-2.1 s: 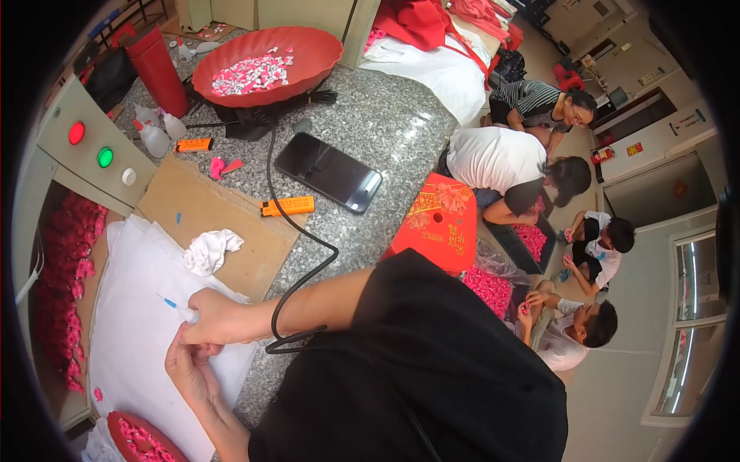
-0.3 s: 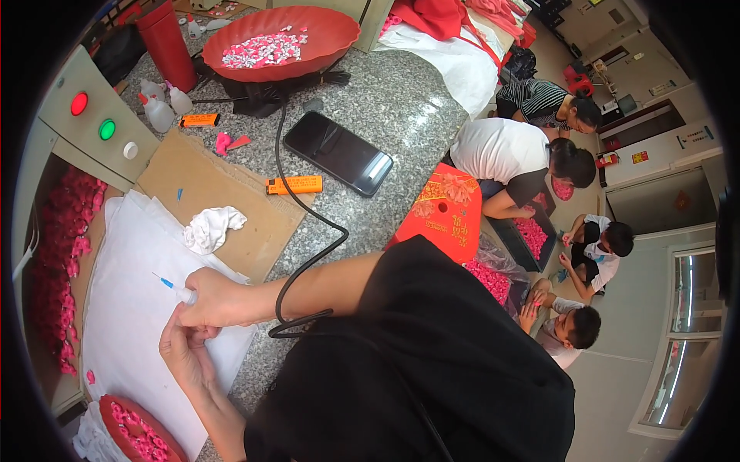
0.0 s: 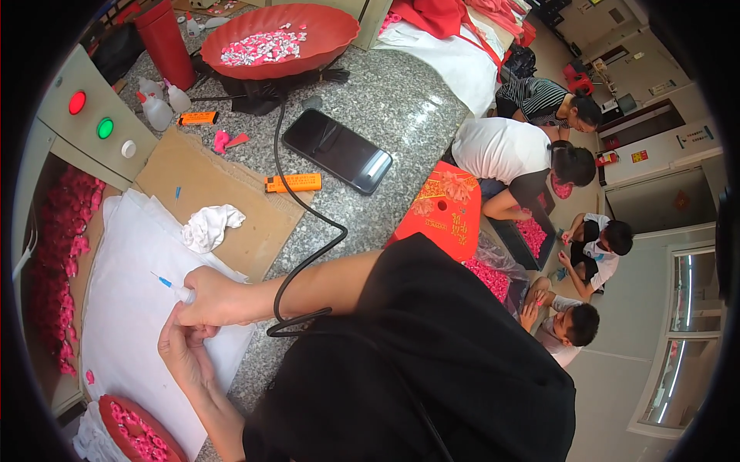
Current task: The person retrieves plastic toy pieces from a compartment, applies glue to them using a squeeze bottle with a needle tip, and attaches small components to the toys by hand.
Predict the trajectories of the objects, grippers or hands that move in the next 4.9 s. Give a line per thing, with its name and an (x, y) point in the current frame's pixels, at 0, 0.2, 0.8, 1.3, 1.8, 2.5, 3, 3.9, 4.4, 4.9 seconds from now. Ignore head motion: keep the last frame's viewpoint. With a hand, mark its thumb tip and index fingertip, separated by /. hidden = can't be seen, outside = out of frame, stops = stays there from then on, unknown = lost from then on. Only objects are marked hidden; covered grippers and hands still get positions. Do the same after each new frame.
glue squeeze bottle with blue needle tip: (184, 293) (184, 293) (184, 293) (185, 293) (193, 278) (214, 291) (213, 288) (203, 279) (206, 278) (210, 271)
left hand: (178, 318)/(182, 301) (178, 317)/(183, 302) (177, 317)/(182, 301) (174, 317)/(182, 301) (188, 312)/(187, 295) (189, 306)/(187, 291) (183, 302)/(182, 288) (82, 230)/(83, 224) (76, 174)/(65, 169) (42, 238)/(40, 232)
right hand: (182, 315)/(189, 294) (181, 314)/(190, 297) (185, 317)/(193, 303) (183, 315)/(192, 299) (183, 302)/(190, 302) (189, 283)/(196, 293) (186, 282)/(193, 286) (188, 291)/(194, 291) (192, 293)/(197, 296) (204, 288)/(203, 287)

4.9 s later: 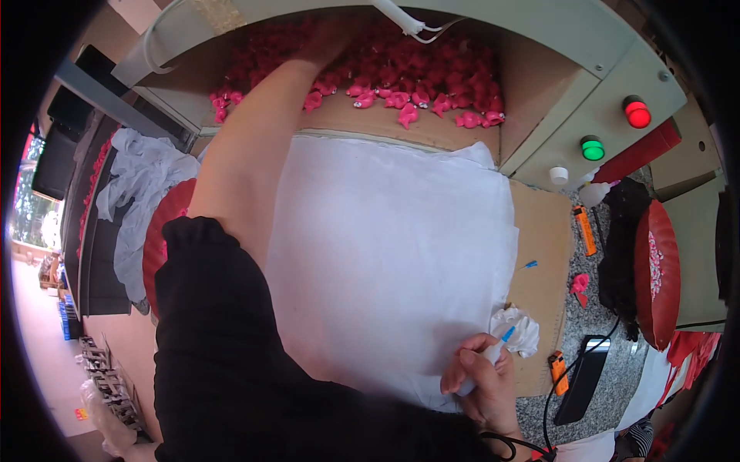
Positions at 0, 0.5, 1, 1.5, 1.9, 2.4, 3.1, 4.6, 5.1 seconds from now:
glue squeeze bottle with blue needle tip: (486, 360) (479, 363) (476, 361) (484, 350) (482, 348) (467, 361) (467, 360) (502, 373) (496, 376)
small pink plastic toy: hidden hidden hidden (448, 245) (447, 327) (435, 341) (428, 343) (418, 342) (418, 343)
left hand: (363, 24)/(364, 17) (360, 17)/(361, 8) (461, 52)/(452, 43) (441, 254)/(449, 244) (444, 341)/(444, 331) (422, 324)/(442, 338) (428, 329)/(434, 342) (425, 324)/(425, 339) (428, 328)/(426, 341)
right hand: (463, 355)/(462, 352) (454, 359)/(454, 352) (453, 356)/(450, 356) (458, 342)/(454, 337) (453, 340)/(455, 319) (436, 354)/(444, 332) (433, 356)/(444, 341) (487, 365)/(504, 357) (471, 367)/(494, 362)

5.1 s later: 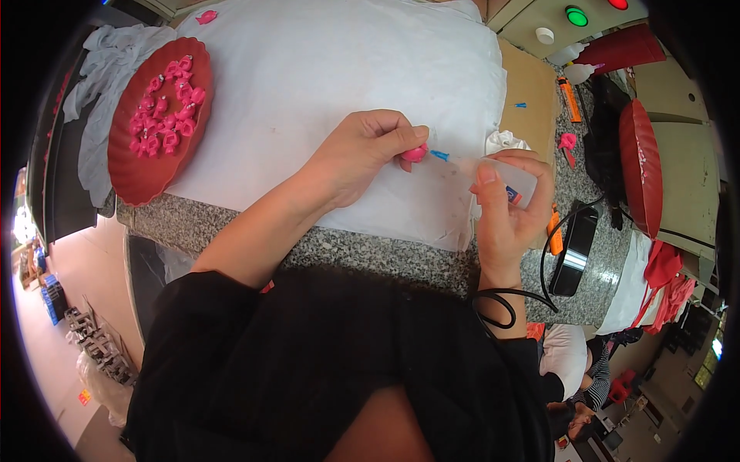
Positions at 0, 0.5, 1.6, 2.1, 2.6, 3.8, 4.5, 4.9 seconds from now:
glue squeeze bottle with blue needle tip: (506, 180) (507, 166) (511, 178) (497, 160) (498, 146) (468, 182) (461, 185) (459, 187)
small pink plastic toy: (414, 151) (413, 151) (410, 150) (405, 147) (414, 132) (429, 161) (427, 165) (426, 166)
left hand: (426, 133)/(422, 150) (425, 131)/(416, 152) (421, 126)/(415, 147) (413, 120)/(409, 143) (426, 133)/(421, 142) (436, 173)/(449, 159) (436, 178)/(450, 165) (434, 178)/(446, 169)
right hand: (477, 168)/(502, 164) (504, 151)/(510, 156) (494, 163)/(508, 161) (503, 141)/(502, 147) (496, 147)/(493, 130) (451, 155)/(442, 169) (444, 163)/(438, 177) (444, 162)/(433, 176)

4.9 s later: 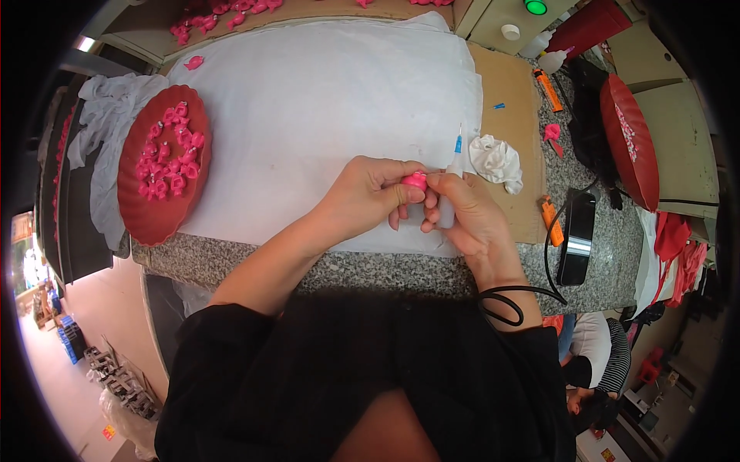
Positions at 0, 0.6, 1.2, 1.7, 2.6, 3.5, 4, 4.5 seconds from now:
glue squeeze bottle with blue needle tip: (449, 196) (448, 195) (450, 193) (448, 195) (445, 193) (447, 181) (447, 180) (452, 194)
left hand: (424, 192)/(434, 181) (425, 186)/(434, 183) (421, 184)/(432, 170) (418, 184)/(429, 169) (418, 186)/(432, 170) (407, 177)/(430, 175) (409, 175)/(433, 178) (418, 174)/(424, 172)
right hand: (431, 175)/(424, 189) (433, 171)/(426, 186) (434, 169)/(427, 187) (432, 171)/(425, 188) (426, 175)/(421, 188) (418, 178)/(415, 182) (420, 177)/(417, 182) (435, 168)/(428, 174)

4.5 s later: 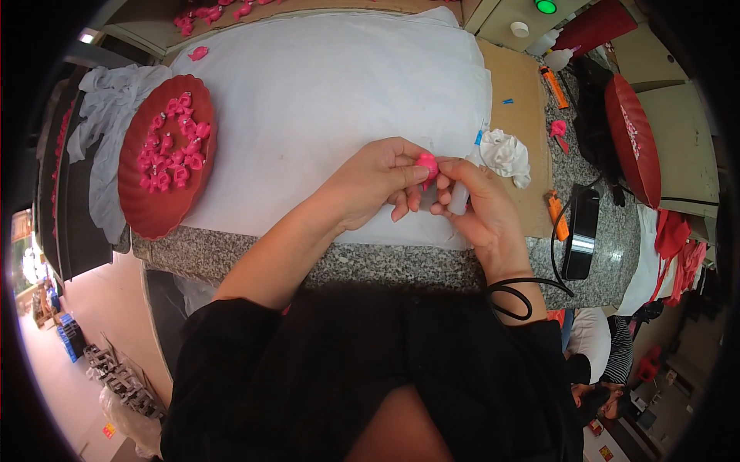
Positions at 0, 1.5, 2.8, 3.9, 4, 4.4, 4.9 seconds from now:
small pink plastic toy: (427, 166) (172, 114) hidden hidden hidden hidden hidden
left hand: (430, 166)/(434, 165) (182, 109)/(166, 94) (432, 124)/(423, 155) (414, 143)/(429, 167) (415, 143)/(429, 167) (421, 158)/(434, 163) (422, 163)/(432, 164)
right hand: (446, 161)/(439, 166) (437, 165)/(431, 170) (423, 174)/(434, 148) (416, 180)/(430, 173) (416, 181)/(431, 173) stops

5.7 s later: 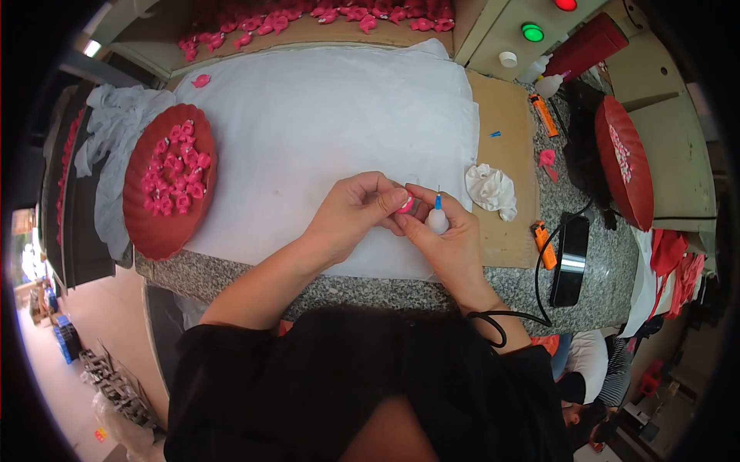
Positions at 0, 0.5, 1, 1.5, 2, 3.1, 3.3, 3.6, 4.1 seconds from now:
glue squeeze bottle with blue needle tip: (437, 219) (428, 213) (441, 211) (454, 202) (485, 187) (452, 227) (435, 239) (486, 195) (465, 195)
small pink plastic toy: (405, 203) (402, 199) (398, 201) (392, 193) (390, 193) (393, 198) (393, 199) (390, 193) (402, 191)
left hand: (400, 189)/(403, 204) (391, 185)/(402, 198) (395, 183)/(395, 197) (391, 171)/(397, 193) (394, 173)/(396, 197) (400, 180)/(397, 200) (401, 183)/(397, 201) (399, 179)/(393, 196) (408, 201)/(410, 190)
right hand: (402, 220)/(405, 193) (400, 215)/(403, 191) (414, 212)/(420, 191) (463, 187)/(450, 181) (487, 186)/(486, 174) (427, 225)/(449, 208) (417, 233)/(437, 218) (477, 190)/(484, 180) (475, 195)/(457, 170)

